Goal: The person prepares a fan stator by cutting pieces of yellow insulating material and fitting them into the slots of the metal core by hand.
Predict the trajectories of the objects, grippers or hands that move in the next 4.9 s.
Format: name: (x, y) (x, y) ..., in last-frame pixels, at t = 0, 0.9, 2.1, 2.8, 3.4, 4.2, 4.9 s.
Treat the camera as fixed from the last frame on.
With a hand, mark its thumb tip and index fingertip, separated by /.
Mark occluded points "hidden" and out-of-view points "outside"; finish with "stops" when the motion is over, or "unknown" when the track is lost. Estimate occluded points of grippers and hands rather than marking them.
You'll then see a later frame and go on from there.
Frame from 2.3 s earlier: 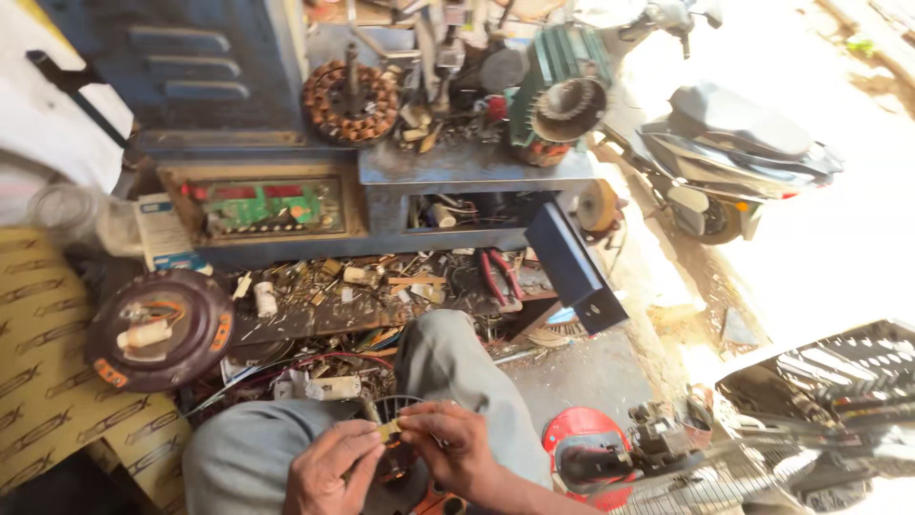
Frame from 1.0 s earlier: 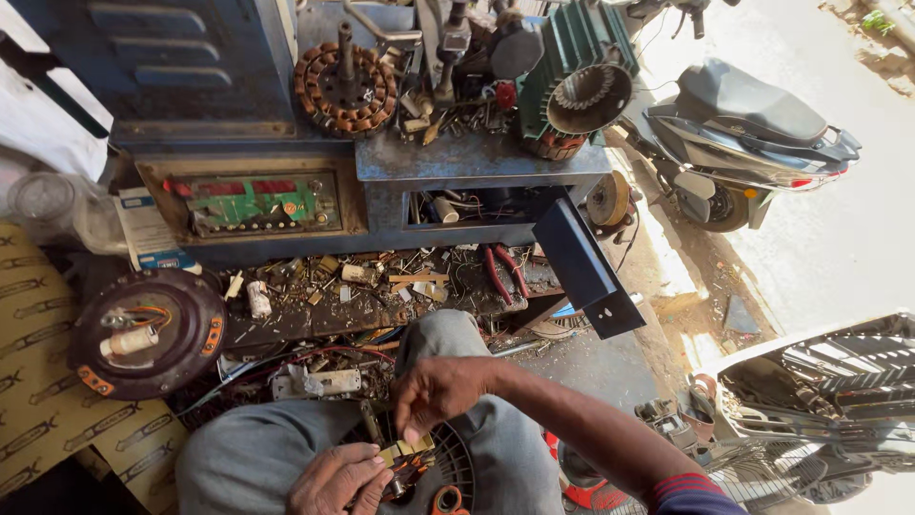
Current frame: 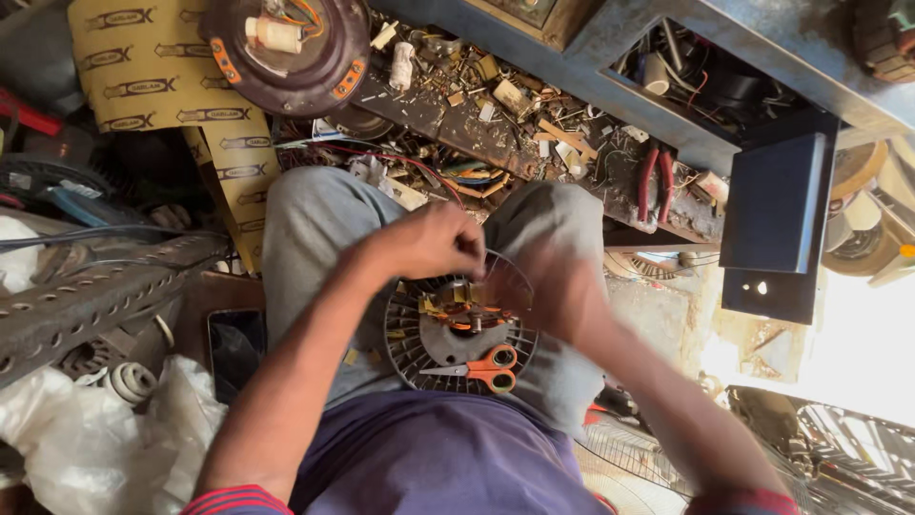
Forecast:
fan stator with shaft and yellow insulation: (466, 305) (484, 301) (483, 295) (490, 298) (495, 299) (473, 310) (473, 310)
thin copper wire: (512, 266) hidden hidden (536, 201) (529, 234) (520, 273) (499, 255)
left hand: (494, 258)/(483, 249) (512, 313)/(515, 295) (507, 322)/(507, 309) (508, 286)/(506, 284) (506, 285)/(507, 284) (504, 267)/(488, 257) (485, 294)/(488, 286)
right hand: (515, 286)/(513, 284) (558, 279)/(557, 271) (555, 275)/(549, 268) (521, 255)/(517, 239) (524, 268)/(522, 257) (522, 276)/(527, 275) (519, 361)/(508, 358)

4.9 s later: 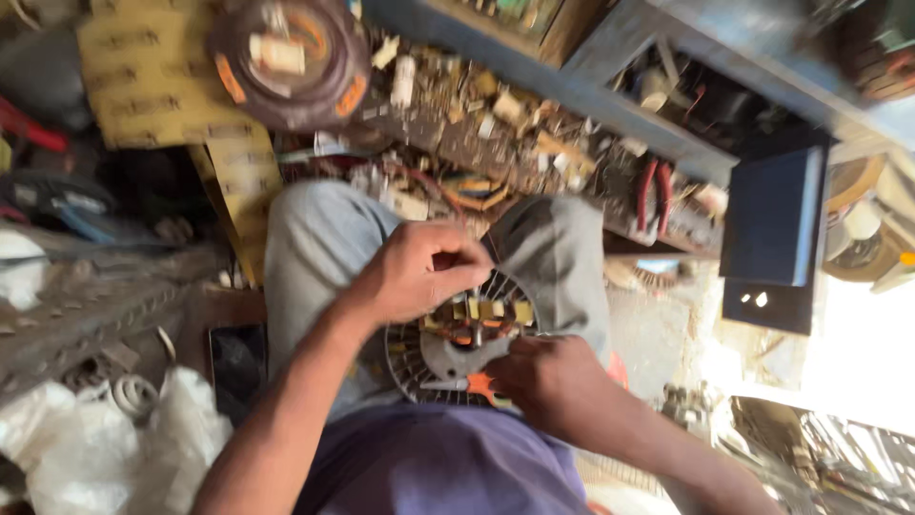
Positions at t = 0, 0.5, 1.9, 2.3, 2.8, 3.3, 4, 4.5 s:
fan stator with shaft and yellow insulation: (476, 313) (476, 313) (479, 297) (487, 307) (496, 290) (491, 288) (481, 291) (494, 296)
thin copper wire: (496, 257) (513, 273) hidden hidden hidden hidden hidden hidden
left hand: (482, 297)/(485, 288) (499, 272)/(485, 261) (484, 310)/(490, 300) (464, 333)/(477, 326) (499, 301)/(517, 283) (490, 302)/(498, 283) (468, 280)/(471, 265) (471, 287)/(477, 279)
right hand: (514, 365)/(503, 361) (515, 288)/(512, 287) (531, 355)/(517, 344) (520, 272)/(519, 265) (513, 260)/(513, 248) (508, 259)/(510, 249) (514, 252)/(515, 244) (522, 393)/(514, 379)

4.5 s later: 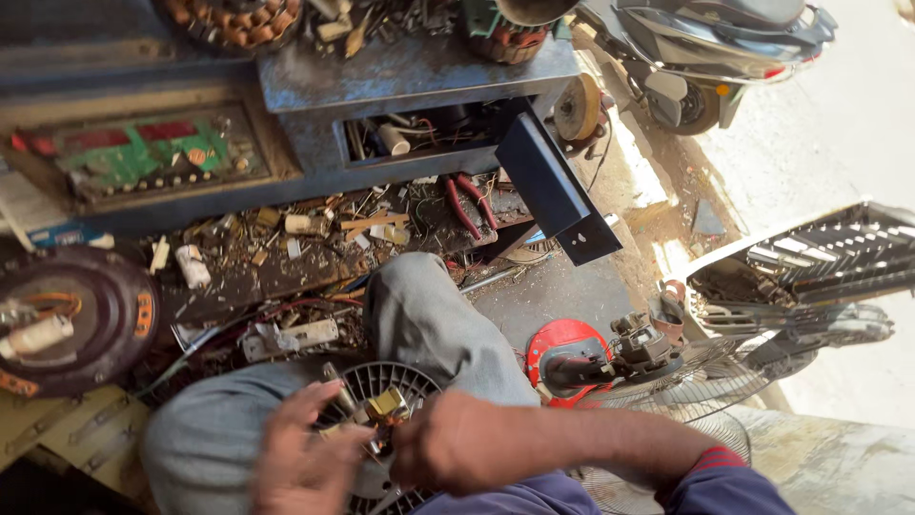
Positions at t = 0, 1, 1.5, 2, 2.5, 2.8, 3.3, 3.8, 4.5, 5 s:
fan stator with shaft and yellow insulation: (366, 418) (358, 452) (360, 434) (353, 436) (351, 435) (352, 434) (351, 446) (356, 430) (353, 432) (367, 439)
thin copper wire: hidden hidden (383, 419) (368, 411) (366, 409) (369, 410) (376, 412) (382, 414) hidden hidden
left hand: (333, 437)/(335, 425) (335, 438)/(337, 429) (367, 478)/(369, 449) (382, 488)/(372, 453) (383, 487)/(371, 452) (377, 473)/(358, 444) (325, 445)/(327, 431) (361, 474)/(364, 449) (380, 489)/(370, 450) (330, 485)/(310, 467)
right hand: (430, 480)/(416, 476) (397, 468)/(395, 456) (408, 430)/(398, 426) (380, 415)/(372, 410) (376, 413)/(369, 405) (365, 388)/(360, 383) (424, 503)/(426, 493) (395, 419)/(389, 412) (376, 398)/(368, 394) (479, 358)/(456, 310)

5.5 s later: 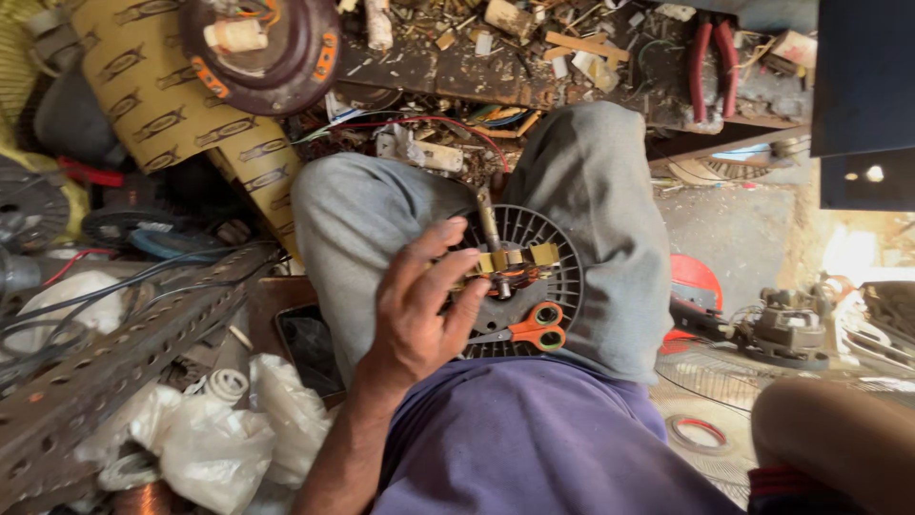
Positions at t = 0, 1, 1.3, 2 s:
left hand: (485, 282)/(470, 252) (492, 259)/(497, 252) (508, 245)/(497, 253) (524, 223)/(514, 221)
right hand: (620, 326)/(600, 273) (567, 325)/(564, 321) (527, 198)/(520, 189) (535, 188)/(534, 189)

